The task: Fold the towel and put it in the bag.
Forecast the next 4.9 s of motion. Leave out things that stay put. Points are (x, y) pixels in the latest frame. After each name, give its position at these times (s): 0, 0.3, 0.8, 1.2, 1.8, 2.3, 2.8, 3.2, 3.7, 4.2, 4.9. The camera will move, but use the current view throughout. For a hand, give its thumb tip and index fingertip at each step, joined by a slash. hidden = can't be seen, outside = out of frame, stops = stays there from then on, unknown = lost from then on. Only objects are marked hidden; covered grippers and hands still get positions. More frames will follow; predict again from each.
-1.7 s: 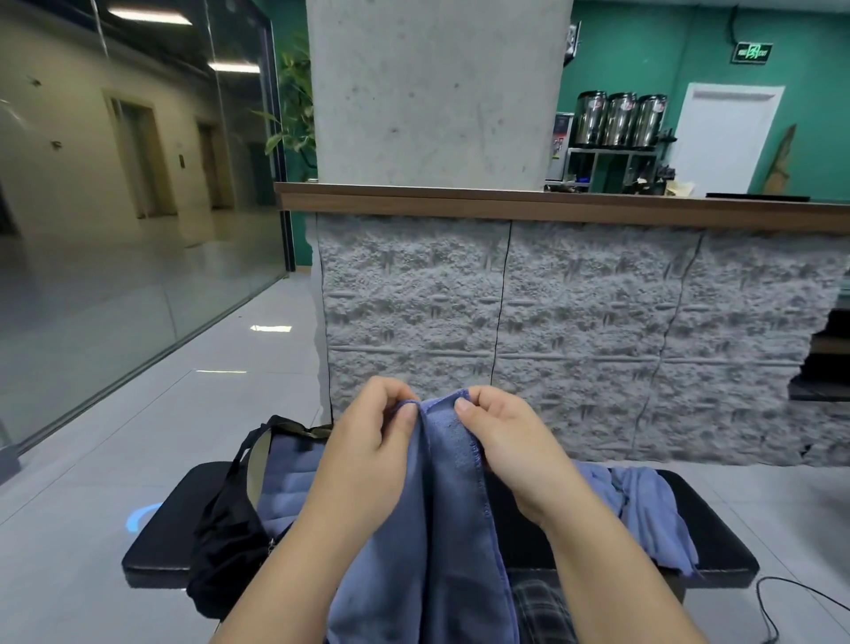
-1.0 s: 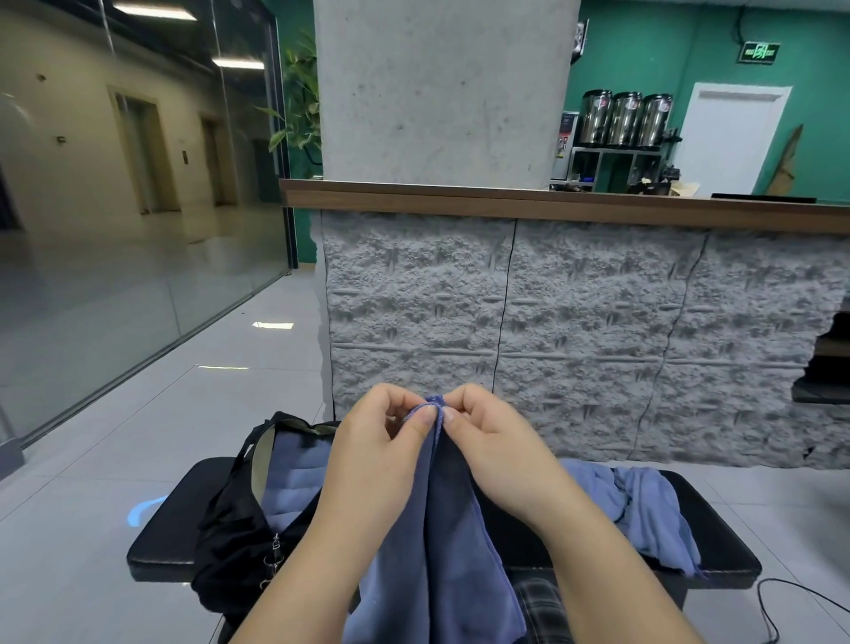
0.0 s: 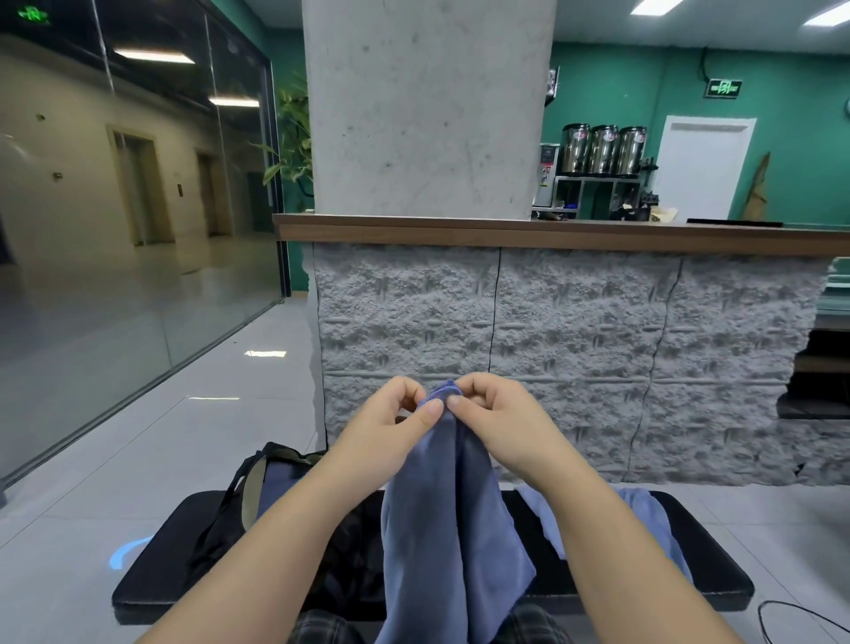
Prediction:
blue microfiber towel: (449, 524) (456, 508) (468, 485) (458, 490) (448, 470) (452, 477) (437, 466) (430, 462) (436, 488) (446, 514) (443, 532)
left hand: (444, 400)/(427, 414) (443, 397)/(431, 441) (376, 474)/(348, 468) (338, 418)/(319, 427) (321, 367)/(301, 391) (305, 352)/(292, 368) (277, 341)/(271, 354) (284, 351)/(281, 362) (285, 370)/(286, 373) (306, 422)/(329, 433) (431, 417)/(421, 415)
right hand: (446, 397)/(439, 404) (477, 357)/(466, 368) (542, 345)/(528, 354) (578, 374)/(565, 383) (599, 371)/(590, 381) (591, 353)/(585, 350) (569, 348)/(561, 362) (571, 366)/(567, 381) (568, 372)/(552, 373) (573, 406)/(588, 411) (452, 397)/(464, 418)

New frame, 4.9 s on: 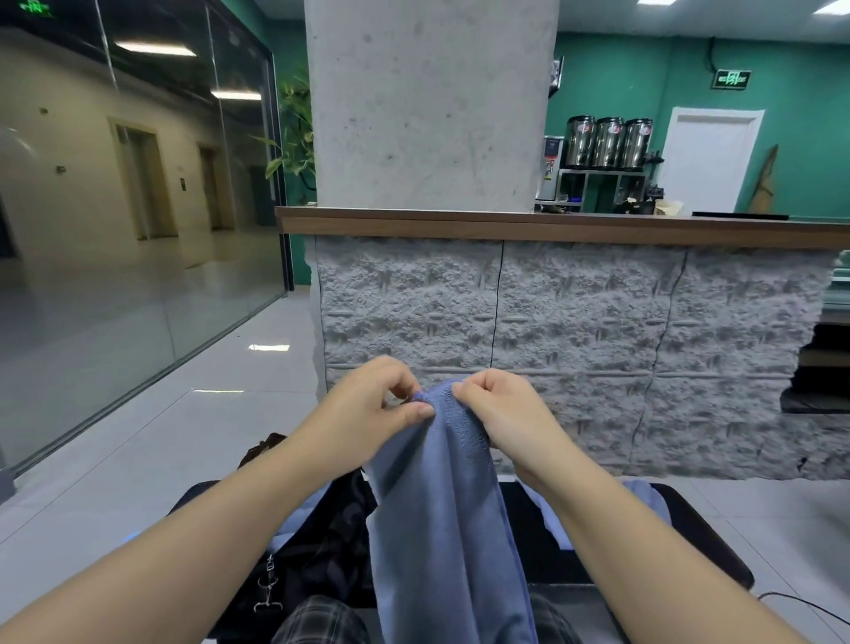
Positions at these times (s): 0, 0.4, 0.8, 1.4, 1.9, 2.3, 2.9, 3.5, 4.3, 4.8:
blue microfiber towel: (444, 518) (433, 519) (432, 529) (466, 512) (449, 482) (452, 482) (443, 501) (428, 517) (437, 513) (440, 521)
left hand: (432, 406)/(422, 403) (447, 415)/(423, 408) (447, 415)/(418, 410) (425, 460)/(391, 451) (398, 373)/(400, 373) (399, 400)/(370, 404) (402, 434)/(405, 419) (391, 453)/(388, 453) (402, 448)/(405, 446) (429, 523)/(430, 516)
right hand: (453, 387)/(465, 406) (440, 399)/(426, 403) (440, 429)/(421, 410) (481, 393)/(480, 390) (505, 383)/(500, 383) (509, 389)/(503, 389) (502, 427)/(499, 429) (476, 457)/(474, 458) (469, 447)/(465, 448) (461, 511)/(460, 509)

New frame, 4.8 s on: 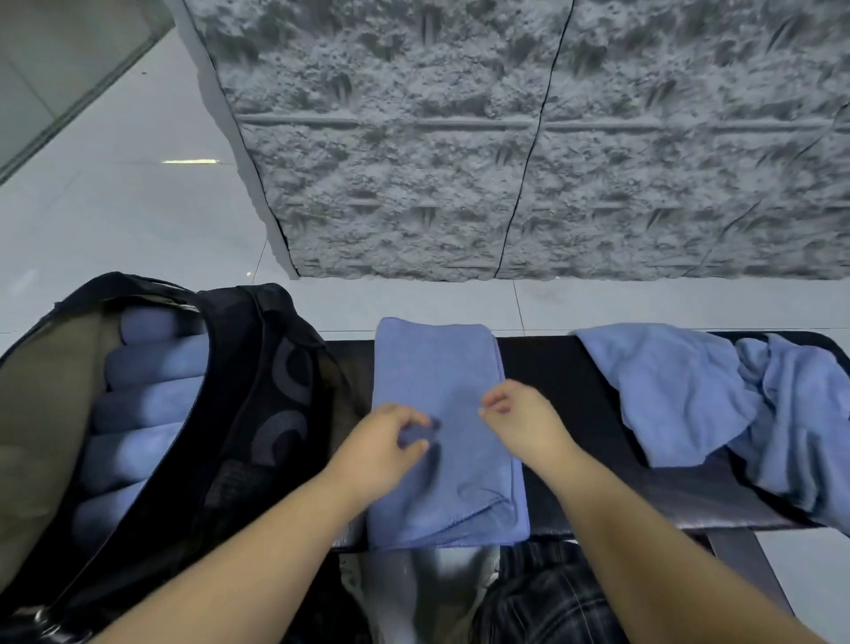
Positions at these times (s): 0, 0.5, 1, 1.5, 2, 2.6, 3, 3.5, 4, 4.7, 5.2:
blue microfiber towel: (445, 432) (441, 432) (441, 436) (442, 434) (441, 436) (437, 424) (434, 423) (434, 421) (430, 442) (429, 433) (429, 426)
left hand: (425, 439)/(428, 419) (388, 515)/(394, 491) (363, 592)/(387, 539) (379, 595)/(388, 551) (372, 598)/(397, 541) (400, 522)/(395, 513) (378, 488)/(387, 489) (392, 552)/(408, 517) (401, 496)/(415, 488) (398, 534)/(418, 502) (417, 480)/(424, 471)
right hand: (484, 409)/(482, 404) (506, 517)/(498, 494) (531, 508)/(533, 498) (510, 474)/(531, 503) (486, 511)/(470, 500) (472, 508)/(478, 512) (489, 488)/(485, 484) (467, 510)/(472, 490) (471, 513)/(469, 507) (476, 497)/(462, 490) (449, 509)/(442, 475)

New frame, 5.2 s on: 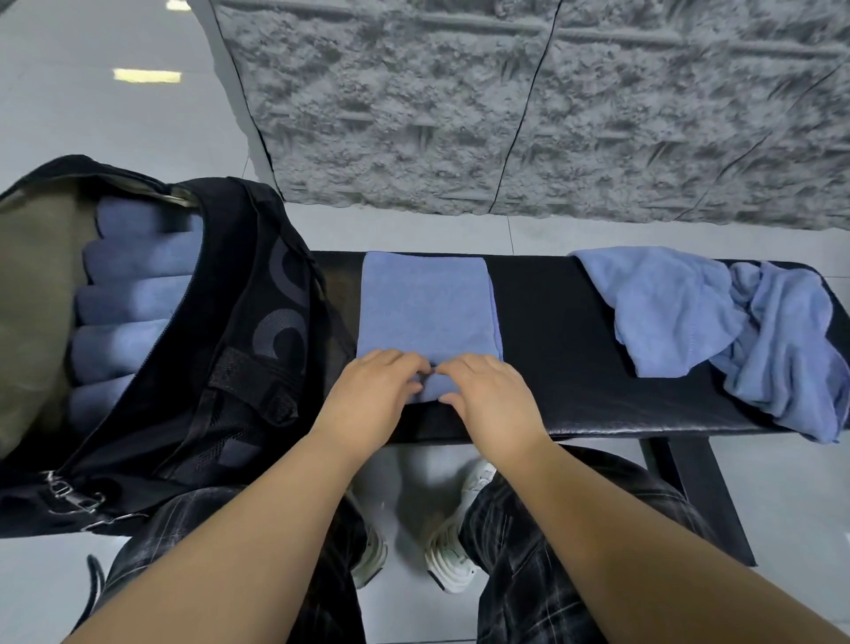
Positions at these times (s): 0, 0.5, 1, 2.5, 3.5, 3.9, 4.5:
blue microfiber towel: (429, 332) (438, 365) (434, 358) (430, 370) (444, 337) (433, 326) (391, 302)
left hand: (417, 381)/(423, 374) (435, 395)/(435, 387) (431, 375)/(414, 370) (413, 366)/(397, 362) (402, 341)/(397, 317) (392, 351)/(368, 287) (401, 306)/(393, 302)
right hand: (446, 410)/(441, 379) (444, 397)/(450, 393) (446, 398)/(447, 379) (451, 390)/(454, 390) (452, 359)/(441, 334) (445, 348)/(438, 306) (421, 332)/(423, 316)

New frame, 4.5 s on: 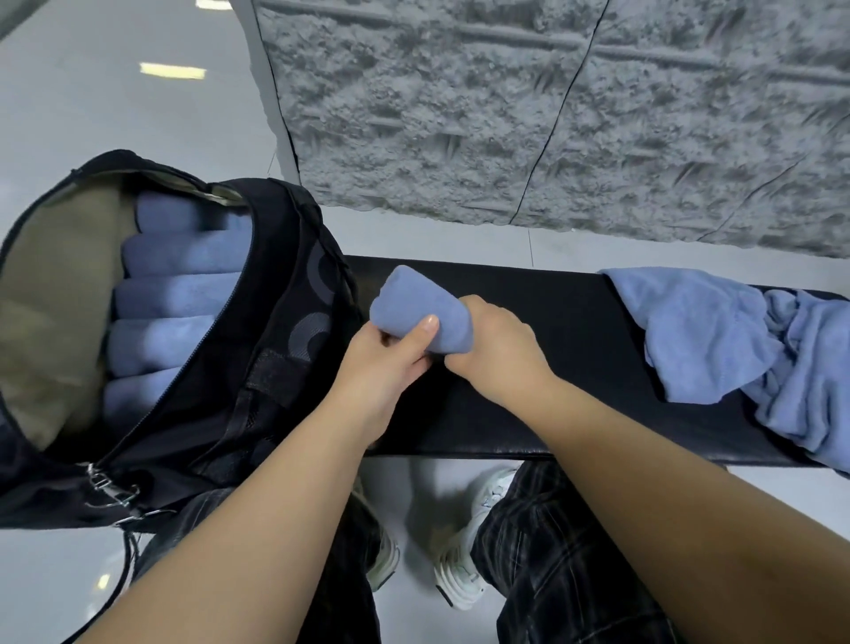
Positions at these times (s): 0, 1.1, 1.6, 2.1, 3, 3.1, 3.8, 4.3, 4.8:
blue microfiber towel: (425, 312) (139, 160) (144, 150) (194, 248) (157, 180) (158, 182) (160, 191) (169, 213) (135, 192)
black duffel bag with olive lining: (173, 343) (215, 370) (253, 363) (254, 358) (258, 345) (257, 344) (270, 348) (271, 355) (255, 359)
left hand: (438, 317)/(426, 311) (52, 197)/(101, 180) (79, 197)/(119, 174) (12, 158)/(87, 123) outside/(65, 74) outside/(60, 71) (4, 129)/(88, 96) outside/(93, 102) (65, 187)/(134, 147)
right hand: (452, 344)/(455, 327) (91, 194)/(162, 146) (136, 191)/(174, 138) (258, 263)/(227, 227) (200, 192)/(214, 194) (214, 209)/(218, 204) (187, 230)/(184, 155) (187, 242)/(194, 184) (177, 219)/(184, 204)

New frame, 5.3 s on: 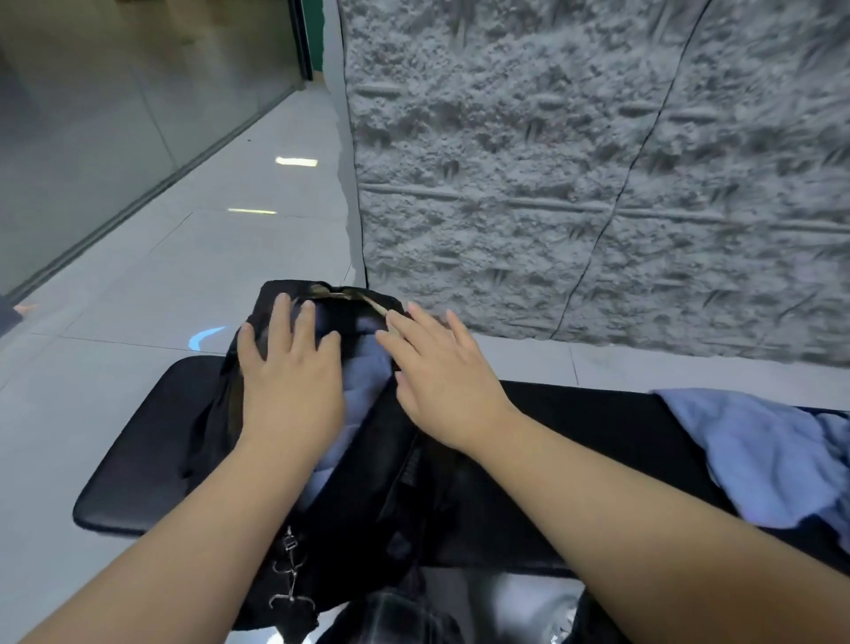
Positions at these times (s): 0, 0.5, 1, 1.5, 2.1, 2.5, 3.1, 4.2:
blue microfiber towel: (757, 451) (757, 451) (768, 448) (766, 449) (651, 420) (603, 423) (589, 408) (557, 389)
left hand: (317, 379)/(326, 338) (522, 455)/(509, 402) (548, 520)/(530, 462) (550, 532)/(533, 479) (537, 426)/(570, 380) (541, 439)/(524, 438) (537, 413)/(525, 426) (529, 382)/(537, 384)
right hand: (405, 387)/(388, 340) (617, 430)/(623, 381) (755, 500)/(740, 487) (756, 503)/(783, 506) (589, 437)/(581, 442) (585, 436)/(574, 428) (617, 406)/(618, 416) (575, 379)/(589, 387)

